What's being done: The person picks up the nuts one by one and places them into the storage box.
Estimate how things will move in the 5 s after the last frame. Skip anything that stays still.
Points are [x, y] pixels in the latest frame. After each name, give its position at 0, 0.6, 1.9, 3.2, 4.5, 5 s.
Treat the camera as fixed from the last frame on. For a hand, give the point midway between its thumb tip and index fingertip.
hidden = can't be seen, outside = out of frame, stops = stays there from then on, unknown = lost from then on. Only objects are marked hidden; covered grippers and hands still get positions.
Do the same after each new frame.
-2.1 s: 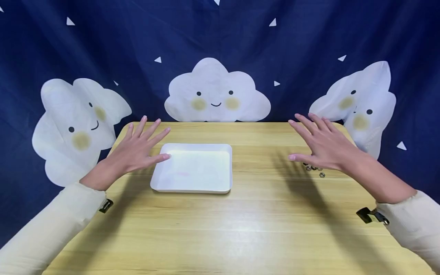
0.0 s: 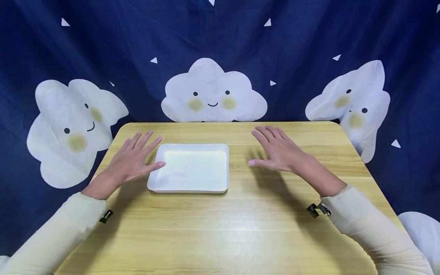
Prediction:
left hand: [159, 151] [157, 153] [157, 157] [156, 161] [155, 163] [152, 167]
right hand: [251, 147] [242, 149] [232, 156] [225, 163] [228, 168] [228, 168]

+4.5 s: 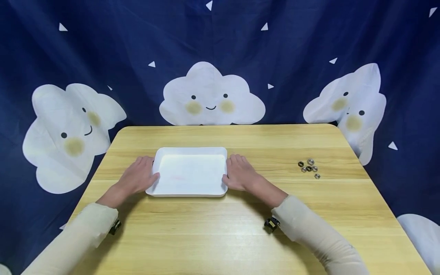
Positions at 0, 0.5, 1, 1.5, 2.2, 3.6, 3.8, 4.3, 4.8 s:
white rectangular storage tray: [188, 172] [188, 171] [189, 172] [193, 171] [201, 171] [227, 167] [229, 167] stops
left hand: [153, 166] [150, 170] [150, 171] [154, 171] [163, 170] [189, 166] [191, 166] stops
right hand: [226, 171] [226, 171] [226, 171] [230, 170] [238, 169] [262, 166] [264, 164] stops

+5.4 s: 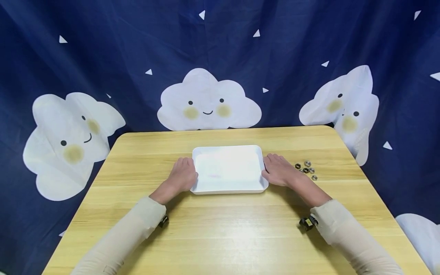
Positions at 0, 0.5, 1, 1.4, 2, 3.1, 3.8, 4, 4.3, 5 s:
right hand: [264, 167] [264, 163] [271, 163] [279, 164] [288, 163] [299, 166] [295, 167] [295, 167] [296, 166] [295, 160]

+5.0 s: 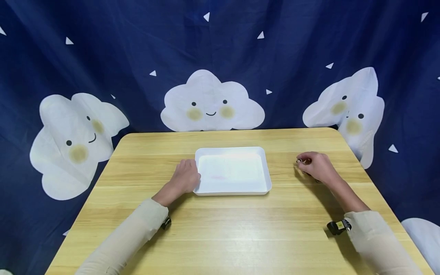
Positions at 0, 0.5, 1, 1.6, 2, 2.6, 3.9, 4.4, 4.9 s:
dark metal hex nut: [299, 161] [295, 160] [290, 157] [284, 154] [280, 153] [272, 152] [255, 153] [248, 157] [244, 161]
right hand: [298, 162] [294, 161] [290, 157] [283, 153] [280, 154] [271, 153] [255, 153] [247, 158] [243, 162]

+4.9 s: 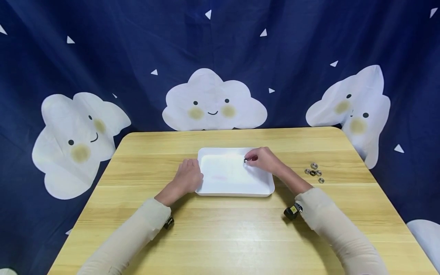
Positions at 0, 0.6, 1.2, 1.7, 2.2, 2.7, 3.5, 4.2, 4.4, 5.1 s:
right hand: [245, 162] [244, 164] [244, 166] [243, 166] [243, 166] [244, 162] [263, 152] [273, 154] [276, 154] [292, 158]

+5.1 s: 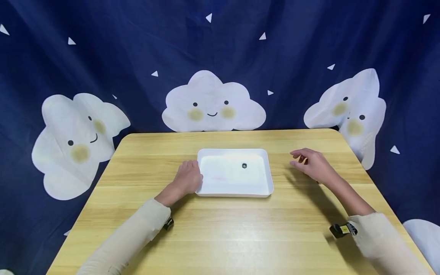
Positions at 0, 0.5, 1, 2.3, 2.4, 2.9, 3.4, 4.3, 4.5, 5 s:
right hand: [291, 159] [302, 163] [308, 168] [317, 180] [317, 181] [318, 181] [317, 182] [318, 183] [317, 182] [316, 178]

